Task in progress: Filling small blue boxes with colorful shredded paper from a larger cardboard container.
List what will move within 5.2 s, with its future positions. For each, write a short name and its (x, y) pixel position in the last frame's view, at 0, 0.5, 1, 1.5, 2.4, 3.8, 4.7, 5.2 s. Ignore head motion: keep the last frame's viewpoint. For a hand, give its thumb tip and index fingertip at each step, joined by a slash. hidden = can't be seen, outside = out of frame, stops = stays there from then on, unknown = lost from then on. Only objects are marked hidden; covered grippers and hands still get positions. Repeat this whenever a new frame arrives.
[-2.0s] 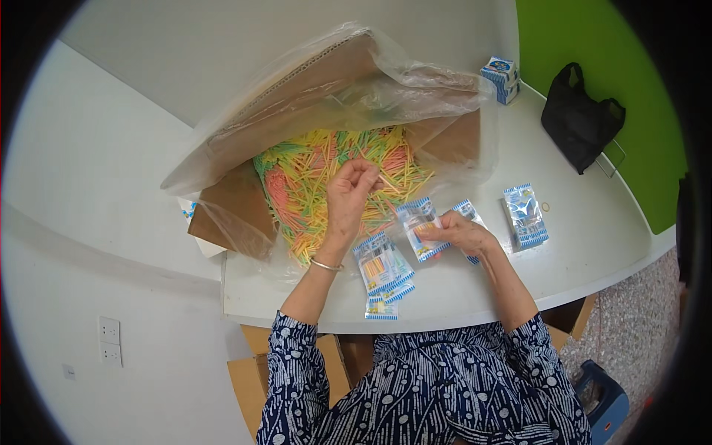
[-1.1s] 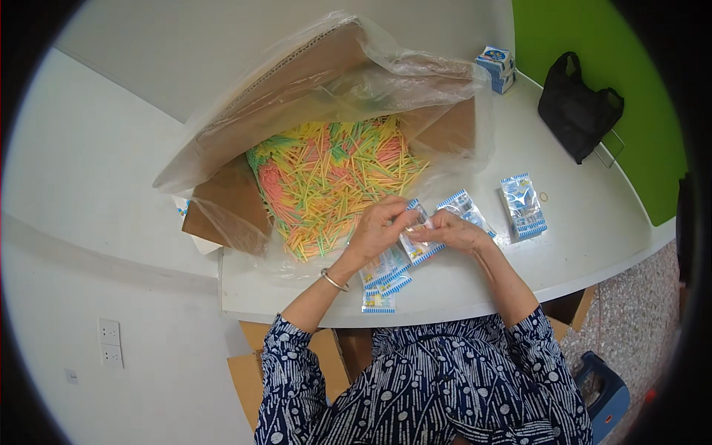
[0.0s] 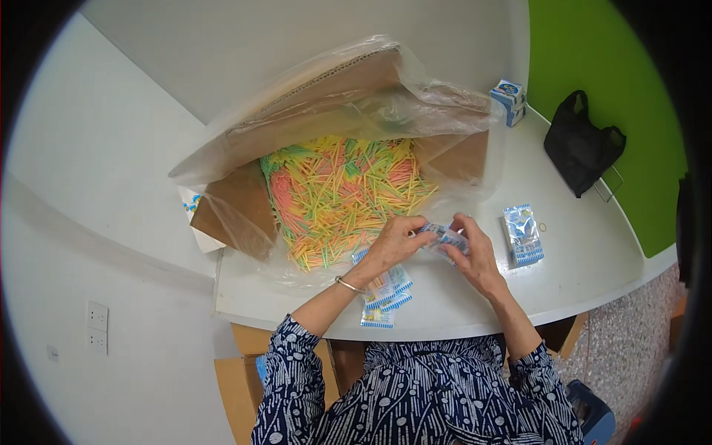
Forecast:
blue and white plastic packet: (444, 237) (430, 255) (432, 248) (452, 221) (450, 213) (406, 170) (425, 219) (430, 221)
bunch of colorful sticks: hidden hidden hidden hidden hidden (369, 175) (394, 178) (416, 199)
left hand: (433, 240)/(426, 239) (422, 238)/(417, 237) (418, 231)/(412, 231) (391, 194)/(391, 187) (372, 170)/(362, 163) (381, 162)/(390, 160) (398, 161)/(423, 177) (415, 181)/(425, 176)
right hand: (448, 244)/(455, 226) (434, 248)/(433, 248) (435, 242)/(434, 246) (460, 219)/(455, 229) (457, 211)/(449, 222) (412, 168)/(405, 169) (431, 220)/(424, 223) (434, 219)/(426, 222)

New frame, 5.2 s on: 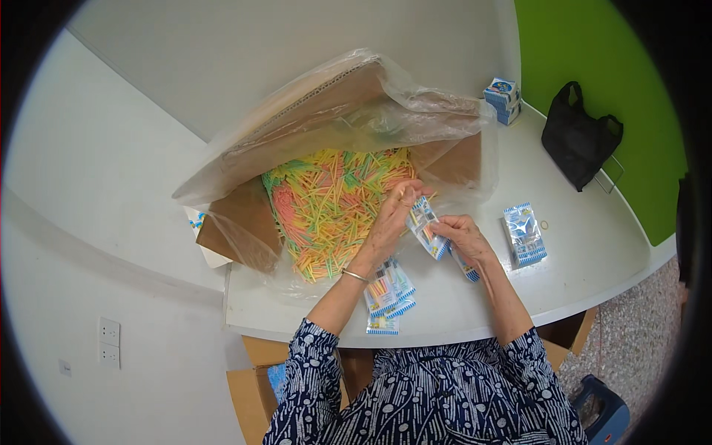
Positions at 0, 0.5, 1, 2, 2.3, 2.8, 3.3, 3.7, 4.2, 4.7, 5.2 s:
blue and white plastic packet: (428, 228) (457, 203) (457, 207) (433, 220) (433, 223) (431, 231) (433, 231) (433, 222) (431, 227) (430, 226) (402, 243)
bunch of colorful sticks: hidden hidden hidden (363, 160) (402, 177) (418, 194) (419, 200) hidden hidden hidden hidden
left hand: (411, 189)/(422, 183) (399, 220)/(396, 218) (410, 208)/(401, 192) (373, 162)/(375, 166) (399, 166)/(407, 170) (419, 190)/(426, 196) (424, 196)/(430, 195) (420, 193)/(419, 189) (420, 194)/(425, 194) (426, 215)/(424, 201) (406, 235)/(399, 218)
right hand: (433, 225)/(426, 228) (466, 201)/(460, 202) (466, 207)/(459, 209) (442, 218)/(435, 222) (442, 222)/(437, 228) (438, 227)/(430, 228) (436, 228)/(428, 227) (439, 221)/(430, 217) (436, 225)/(427, 220) (430, 234)/(423, 232) (428, 251)/(428, 239)

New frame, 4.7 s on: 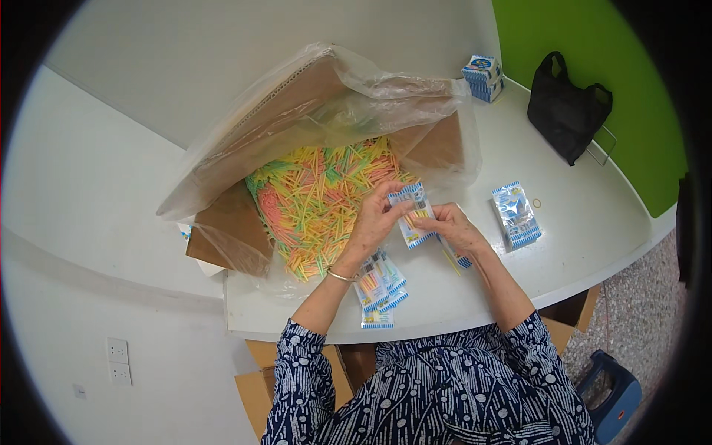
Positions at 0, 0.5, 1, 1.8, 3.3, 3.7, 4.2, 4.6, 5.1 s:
blue and white plastic packet: (413, 215) (385, 235) (373, 269) (369, 279) stops
blue and white plastic packet: (456, 251) (456, 251) (451, 234) (405, 245) (436, 194) (435, 196) (404, 176) (393, 173) (386, 173)
bunch of colorful sticks: hidden hidden hidden hidden hidden hidden (366, 181) (375, 185) (346, 173)
left hand: (409, 203)/(406, 189) (389, 227)/(382, 209) (367, 267)/(348, 240) (403, 227)/(403, 221) (381, 170)/(377, 161) (375, 168)/(367, 159) (368, 168)/(377, 165) (381, 180)/(381, 169) (352, 166)/(358, 169)
right hand: (415, 223)/(408, 221) (414, 240)/(415, 228) (467, 228)/(471, 220) (418, 232)/(418, 230) (449, 194)/(449, 207) (447, 194)/(447, 207) (414, 181)/(403, 182) (399, 178)/(390, 175) (400, 170)/(394, 170)

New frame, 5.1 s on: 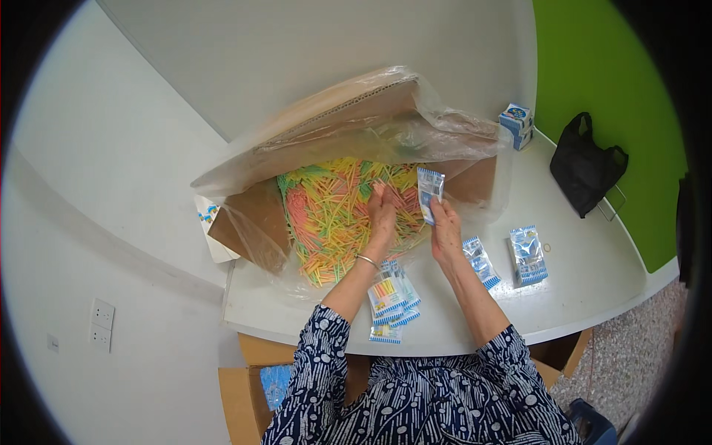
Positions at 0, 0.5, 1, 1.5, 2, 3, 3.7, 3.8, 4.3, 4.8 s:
blue and white plastic packet: (431, 196) (436, 232) (439, 241) (442, 243) (435, 245) (469, 244) (449, 259) (442, 264) (428, 285) (428, 285)
bunch of colorful sticks: (380, 190) (396, 190) (407, 196) (419, 212) hidden hidden hidden hidden hidden hidden
left hand: (388, 185)/(393, 189) (392, 172)/(402, 174) (407, 184)/(418, 189) (425, 210)/(434, 212) (435, 226)/(436, 218) (444, 254)/(445, 241) (404, 260)/(412, 249) (393, 244)/(401, 232) (425, 219)/(415, 200) (415, 206)/(413, 194)
right hand: (435, 197)/(428, 196) (444, 232)/(440, 238) (445, 240)/(439, 245) (447, 241)/(438, 241) (444, 245)/(436, 242) (467, 252)/(464, 257) (452, 262)/(454, 258) (446, 266)/(449, 261) (477, 262)/(489, 254) (479, 260)/(487, 257)

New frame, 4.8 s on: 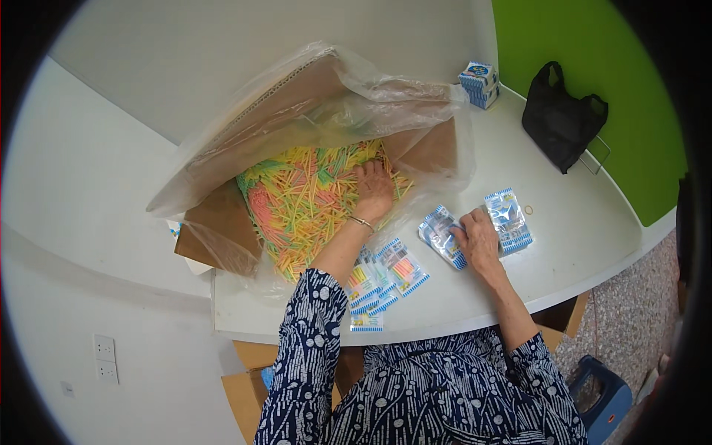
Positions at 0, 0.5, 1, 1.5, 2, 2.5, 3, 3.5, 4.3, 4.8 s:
blue and white plastic packet: (444, 236) (451, 236) (438, 204) (392, 217) (395, 234) (398, 235) (406, 230) (403, 229) (439, 197) (436, 201)
bunch of colorful sticks: hidden hidden (366, 177) (356, 188) (376, 178) (385, 190) (393, 198) hidden hidden hidden
left hand: (381, 184)/(377, 172) (385, 186)/(380, 178) (362, 189)/(360, 179) (367, 187)/(376, 190) (383, 175)/(395, 180) (397, 196)/(409, 195) (399, 205)/(402, 198) (405, 213)/(408, 188) (384, 187)/(378, 184) (386, 191)/(381, 192)
right hand: (456, 232)/(464, 228) (455, 224)/(464, 222) (445, 194)/(437, 194) (417, 208)/(413, 209) (419, 226)/(416, 232) (421, 228)/(416, 233) (420, 224)/(412, 225) (417, 227)/(410, 229) (449, 196)/(440, 193) (444, 200)/(436, 197)

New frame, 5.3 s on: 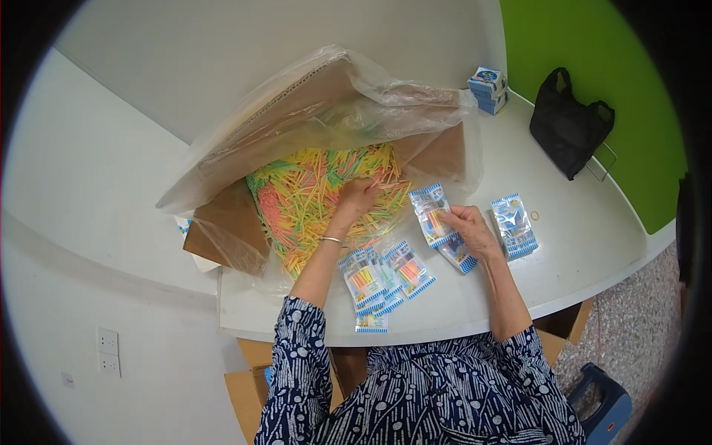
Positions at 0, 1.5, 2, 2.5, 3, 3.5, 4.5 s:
blue and white plastic packet: (433, 215) (426, 230) (421, 235) (425, 230) (423, 240) (415, 259) (414, 264)
blue and white plastic packet: (457, 251) (457, 251) (457, 251) (457, 251) (457, 251) (451, 236) (430, 238)
few colorful sticks: (373, 184) (406, 200) (411, 212) hidden hidden hidden hidden
left hand: (374, 188)/(369, 191) (397, 201)/(399, 195) (411, 211)/(411, 209) (419, 209)/(424, 193) (424, 226)/(430, 202) (411, 243)/(408, 225) (421, 221)/(417, 220)
right hand: (441, 214)/(434, 216) (433, 230)/(423, 228) (430, 235)/(420, 236) (428, 230)/(418, 229) (424, 244)/(420, 245) (460, 238)/(470, 230) (438, 228)/(441, 233)

